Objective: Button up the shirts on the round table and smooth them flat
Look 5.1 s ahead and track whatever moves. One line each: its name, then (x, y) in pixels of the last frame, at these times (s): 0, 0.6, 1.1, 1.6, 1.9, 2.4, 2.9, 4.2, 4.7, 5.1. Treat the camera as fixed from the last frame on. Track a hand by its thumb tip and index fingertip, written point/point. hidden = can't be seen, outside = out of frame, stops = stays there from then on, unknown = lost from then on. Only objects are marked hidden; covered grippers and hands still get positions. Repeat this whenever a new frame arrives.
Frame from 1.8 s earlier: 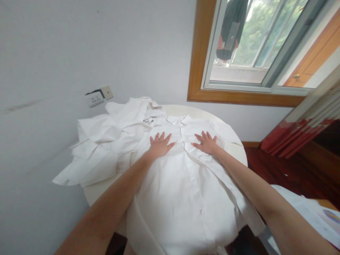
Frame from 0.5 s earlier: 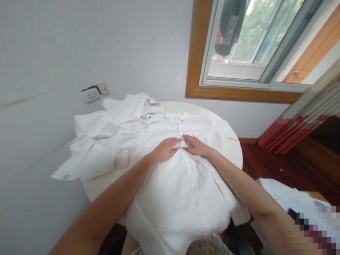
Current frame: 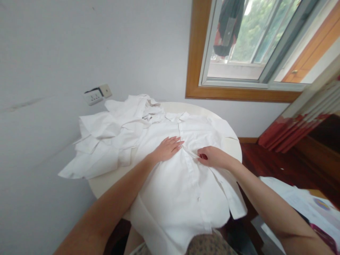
left hand: (180, 148)/(184, 142) (181, 149)/(184, 143) (181, 149)/(184, 145) (186, 166)/(186, 165) (190, 169)/(190, 166) (189, 167)/(189, 167) (189, 166)/(188, 169) (188, 164)/(186, 170) (186, 162)/(185, 168) (186, 161)/(185, 168)
right hand: (199, 160)/(203, 161) (193, 184)/(198, 186) (185, 171)/(193, 171) (194, 168)/(193, 170) (196, 167)/(194, 168) (196, 168)/(194, 168) (195, 166)/(192, 167) (191, 166)/(190, 166) (190, 166)/(190, 168) (190, 164)/(189, 167)

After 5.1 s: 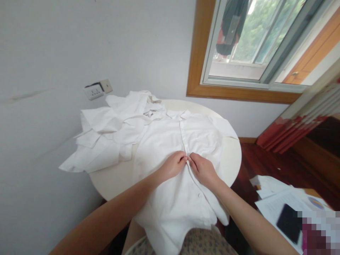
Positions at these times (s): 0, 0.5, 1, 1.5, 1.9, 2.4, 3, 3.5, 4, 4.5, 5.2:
white button-up shirt: (184, 171) (184, 172) (186, 166) (188, 152) (187, 151) (187, 152) (190, 151) (190, 151) (193, 151) (193, 152) (192, 157)
left hand: (187, 157)/(185, 164) (183, 154)/(181, 157) (178, 149)/(173, 138) (177, 138)/(174, 129) (189, 147)/(192, 140) stops
right hand: (190, 160)/(190, 163) (194, 154)/(192, 162) (192, 150)/(195, 140) (193, 138)/(195, 130) (200, 132)/(200, 128) (215, 134)/(218, 136) (229, 123)/(233, 125) (234, 139)/(236, 132) (242, 134)/(241, 129) (215, 154)/(211, 153) (204, 164)/(204, 168)

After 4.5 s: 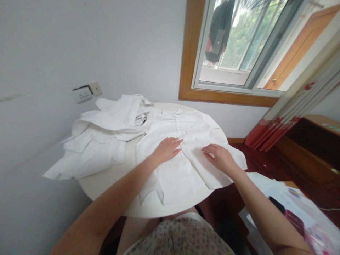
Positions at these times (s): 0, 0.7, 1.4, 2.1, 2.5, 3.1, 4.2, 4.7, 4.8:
left hand: (181, 149)/(183, 141) (176, 183)/(183, 169) (189, 169)/(185, 167) (186, 167)/(184, 168) (185, 166)/(180, 171) (185, 164)/(181, 170) (187, 167)/(183, 172) (185, 163)/(182, 172) (186, 164)/(181, 172)
right hand: (206, 153)/(202, 152) (196, 163)/(196, 168) (197, 167)/(195, 171) (190, 170)/(191, 168) (193, 166)/(192, 166) (189, 166)/(188, 168) (188, 167)/(185, 168) stops

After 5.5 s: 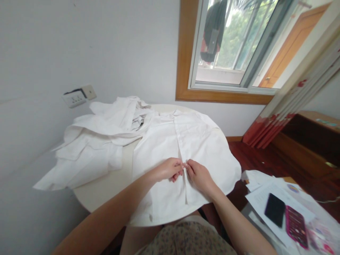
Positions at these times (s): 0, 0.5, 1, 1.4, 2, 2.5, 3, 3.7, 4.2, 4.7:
white button-up shirt: (181, 158) (180, 160) (180, 162) (180, 172) (181, 173) (179, 173) (178, 175) (178, 170) stops
left hand: (184, 167)/(182, 173) (180, 161)/(176, 168) (175, 158)/(174, 148) (178, 172)/(176, 158) (184, 212)/(190, 182) (180, 223)/(187, 202) (169, 141)/(166, 135) (156, 134)/(152, 129) (154, 138)/(152, 133) (168, 134)/(166, 128)
right hand: (187, 165)/(187, 171) (187, 166)/(187, 175) (187, 147)/(189, 139) (191, 163)/(192, 151) (179, 143)/(182, 136) (173, 151)/(178, 140) (173, 151)/(176, 142) (187, 134)/(190, 129) (192, 137)/(194, 131) (191, 133)/(194, 134)

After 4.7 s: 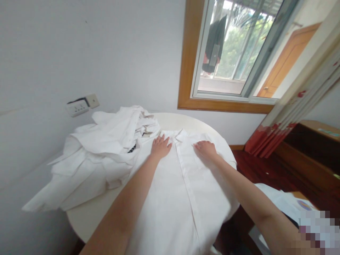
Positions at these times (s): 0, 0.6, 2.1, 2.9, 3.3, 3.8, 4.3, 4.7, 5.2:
left hand: (172, 144)/(169, 138) (169, 140)/(165, 134) (169, 142)/(174, 142) (172, 143)/(175, 140) (176, 144)/(175, 141) (174, 142)/(175, 141) (173, 141)/(174, 140) (175, 144)/(175, 141) (178, 146)/(179, 140)
right hand: (195, 143)/(198, 144) (177, 138)/(181, 133) (178, 143)/(178, 144) (179, 149)/(175, 147) (184, 149)/(179, 150) (182, 146)/(178, 143) (179, 145)/(176, 142) (183, 146)/(179, 144) (190, 139)/(190, 135)

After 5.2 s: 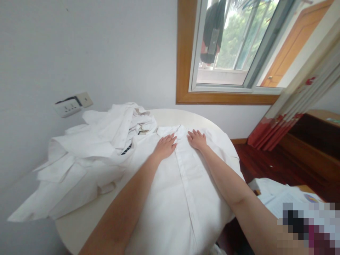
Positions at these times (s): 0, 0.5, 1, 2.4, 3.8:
left hand: (176, 144)/(177, 138) (176, 144)/(177, 138) (175, 144)/(177, 138) (176, 145)/(176, 138) (166, 142)/(170, 141)
right hand: (189, 136)/(189, 132) (186, 133)/(186, 130) (189, 133)/(187, 130) (206, 134)/(207, 130) (179, 146)/(175, 143)

